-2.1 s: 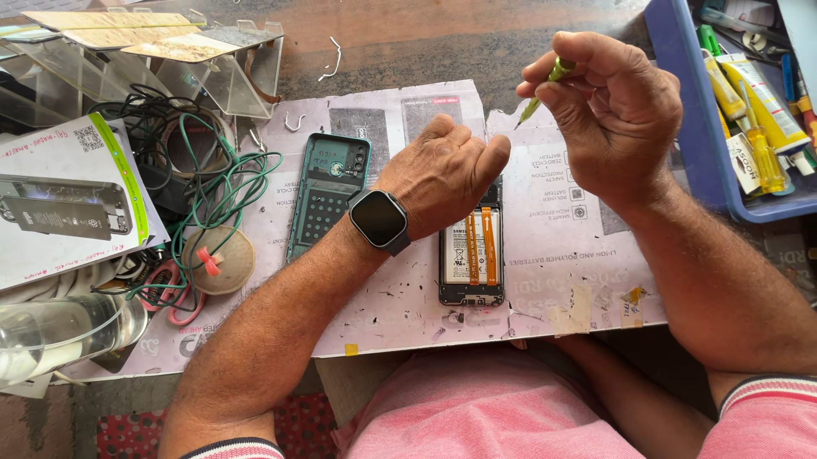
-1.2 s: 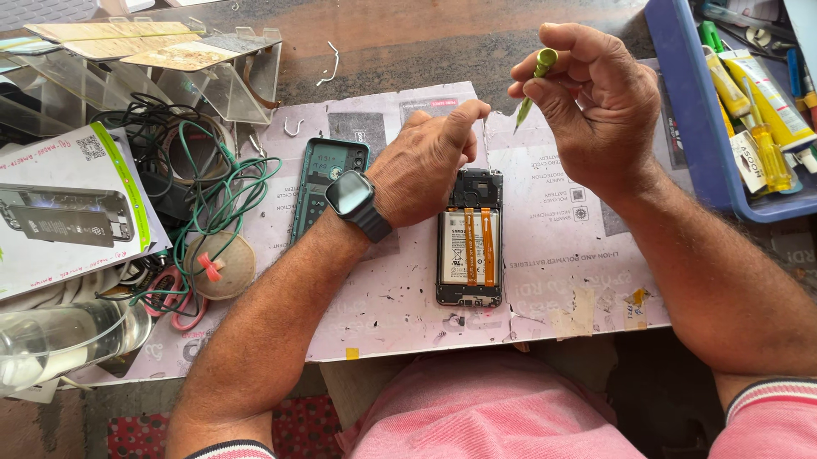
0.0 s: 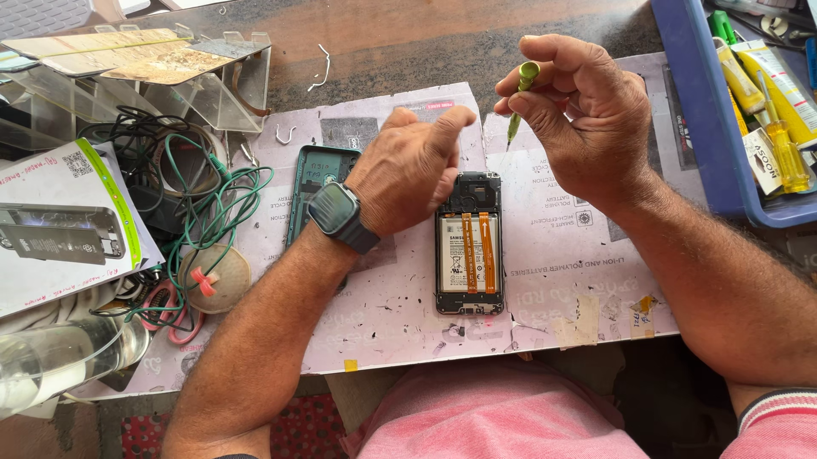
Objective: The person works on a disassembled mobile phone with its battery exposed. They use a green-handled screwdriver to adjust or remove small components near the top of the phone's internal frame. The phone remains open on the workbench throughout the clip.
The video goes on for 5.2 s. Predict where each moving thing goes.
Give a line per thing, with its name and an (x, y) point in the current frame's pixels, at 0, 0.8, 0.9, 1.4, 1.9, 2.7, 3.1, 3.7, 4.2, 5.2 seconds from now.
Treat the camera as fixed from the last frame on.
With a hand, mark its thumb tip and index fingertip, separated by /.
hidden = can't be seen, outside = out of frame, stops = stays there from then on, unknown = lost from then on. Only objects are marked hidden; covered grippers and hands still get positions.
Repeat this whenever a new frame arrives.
green-handled precision screwdriver: (521, 101) (505, 171) (503, 169) (497, 170) (493, 168) (493, 172) (490, 174) (491, 175) (491, 175) hidden
opened phone with exposed battery: (468, 242) (468, 249) (468, 249) (465, 249) (465, 248) (466, 252) (466, 254) (465, 254) (466, 255) (433, 236)
left hand: (449, 162)/(470, 113) (439, 181)/(452, 139) (444, 184)/(453, 141) (447, 180)/(458, 137) (444, 180)/(453, 113) (413, 175)/(436, 107) (415, 176)/(434, 107) (428, 185)/(443, 124) (424, 183)/(442, 135) (415, 159)/(415, 141)
right hand: (515, 99)/(528, 57) (480, 197)/(482, 170) (476, 190)/(478, 169) (476, 191)/(485, 180) (473, 190)/(487, 183) (472, 193)/(486, 184) (471, 195)/(485, 187) (472, 196)/(483, 186) (470, 196)/(484, 185) (473, 148)/(469, 147)

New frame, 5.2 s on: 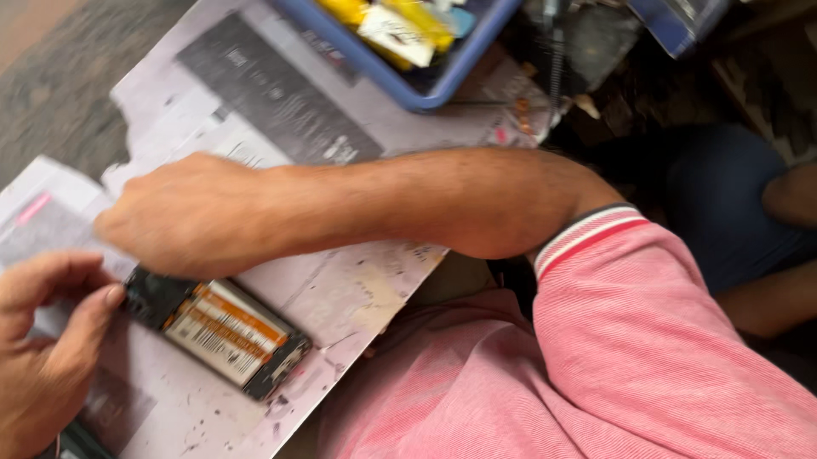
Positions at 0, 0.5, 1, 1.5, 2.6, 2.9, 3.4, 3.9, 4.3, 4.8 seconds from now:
green-handled precision screwdriver: hidden hidden hidden (124, 251) (99, 295) (93, 312) (57, 370) (44, 380) (48, 374) (49, 372)
opened phone with exposed battery: (217, 331) (206, 283) (222, 266) (197, 312) (202, 339) stops
left hand: (117, 289)/(98, 274) (189, 269)/(165, 236) (191, 293)/(157, 248) (169, 345)/(92, 286) (162, 366)/(100, 303) stops

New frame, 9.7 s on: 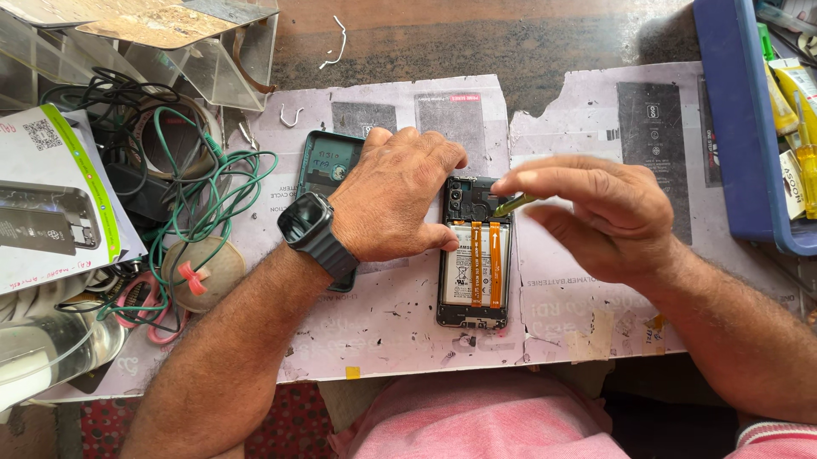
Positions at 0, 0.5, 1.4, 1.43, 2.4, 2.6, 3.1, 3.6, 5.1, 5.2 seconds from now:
green-handled precision screwdriver: (516, 203) (523, 199) (584, 118) (582, 122) (538, 177) (540, 177) (518, 196) stops
opened phone with exposed battery: (476, 252) (475, 253) (471, 244) stops
left hand: (454, 249)/(461, 168) (465, 214)/(487, 178) (328, 214)/(336, 184) (337, 217)/(340, 181) (456, 234)/(467, 190) stops
right hand: (524, 221)/(522, 190) (541, 203)/(538, 177) (608, 114)/(632, 92) (604, 114)/(629, 93) (546, 184)/(577, 149) (547, 184)/(577, 149) (532, 204)/(545, 173) (528, 211)/(529, 192) (529, 199)/(528, 181) (529, 202)/(529, 181)

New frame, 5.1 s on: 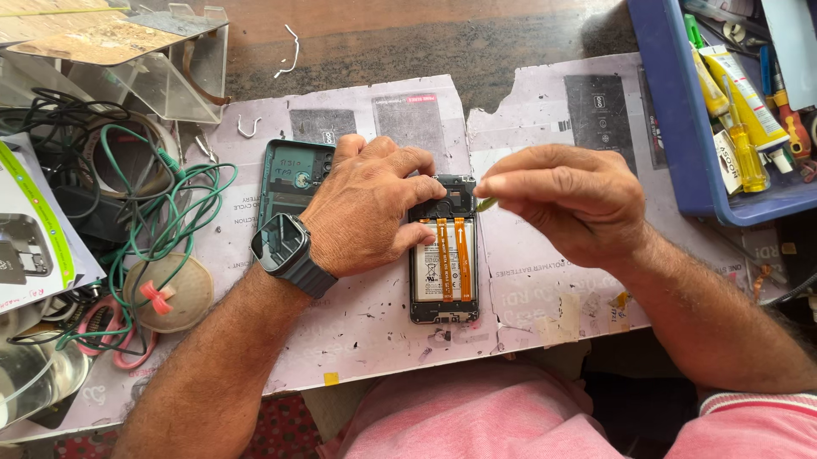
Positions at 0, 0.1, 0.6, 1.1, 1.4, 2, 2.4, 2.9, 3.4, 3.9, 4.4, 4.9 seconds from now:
green-handled precision screwdriver: (488, 203) (489, 208) (489, 205) (487, 207) (489, 208) (493, 201) (490, 206) (489, 202) (492, 197) (506, 192) (494, 220) (469, 225)
right hand: (499, 208)/(496, 191) (500, 211)/(498, 192) (504, 217)/(501, 196) (505, 219)/(499, 200) (505, 219)/(501, 199) (507, 210)/(504, 190) (502, 217)/(501, 193) (498, 214)/(496, 190) (500, 212)/(498, 181) (522, 193)/(523, 162) (477, 228)/(465, 202) (469, 227)/(451, 189)

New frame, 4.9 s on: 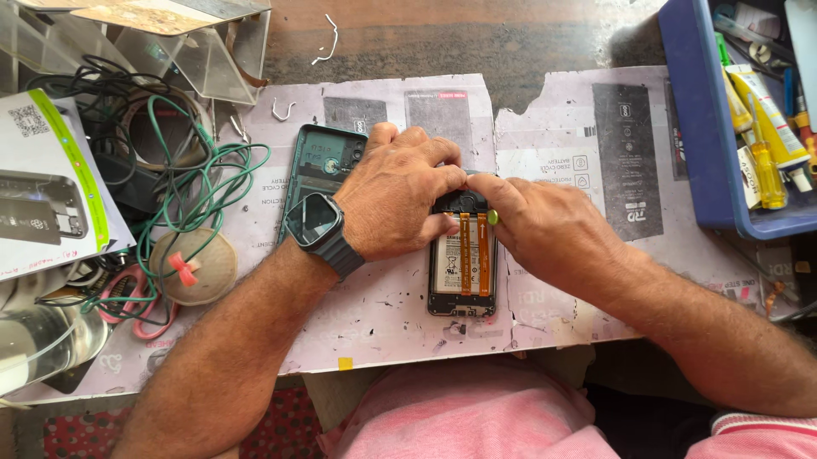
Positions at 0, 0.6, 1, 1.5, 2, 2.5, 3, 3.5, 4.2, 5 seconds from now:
green-handled precision screwdriver: (493, 217) (561, 165) (596, 170) (554, 190) (540, 191) (540, 191) (533, 197) (516, 206) (528, 192) (535, 193)
left hand: (457, 229)/(465, 187) (457, 229)/(465, 192) (458, 229)/(467, 189) (455, 232)/(463, 189) (457, 233)/(463, 190) (456, 233)/(464, 190) (455, 233)/(463, 191) (454, 232)/(462, 190) (454, 234)/(463, 193) (480, 236)/(478, 207)
right hand: (492, 219)/(478, 180) (526, 182)/(527, 159) (564, 190)/(583, 144) (560, 200)/(583, 159) (547, 200)/(584, 168) (546, 201)/(581, 170) (537, 213)/(561, 179) (531, 223)/(530, 202) (534, 211)/(540, 177) (561, 200)/(574, 161)

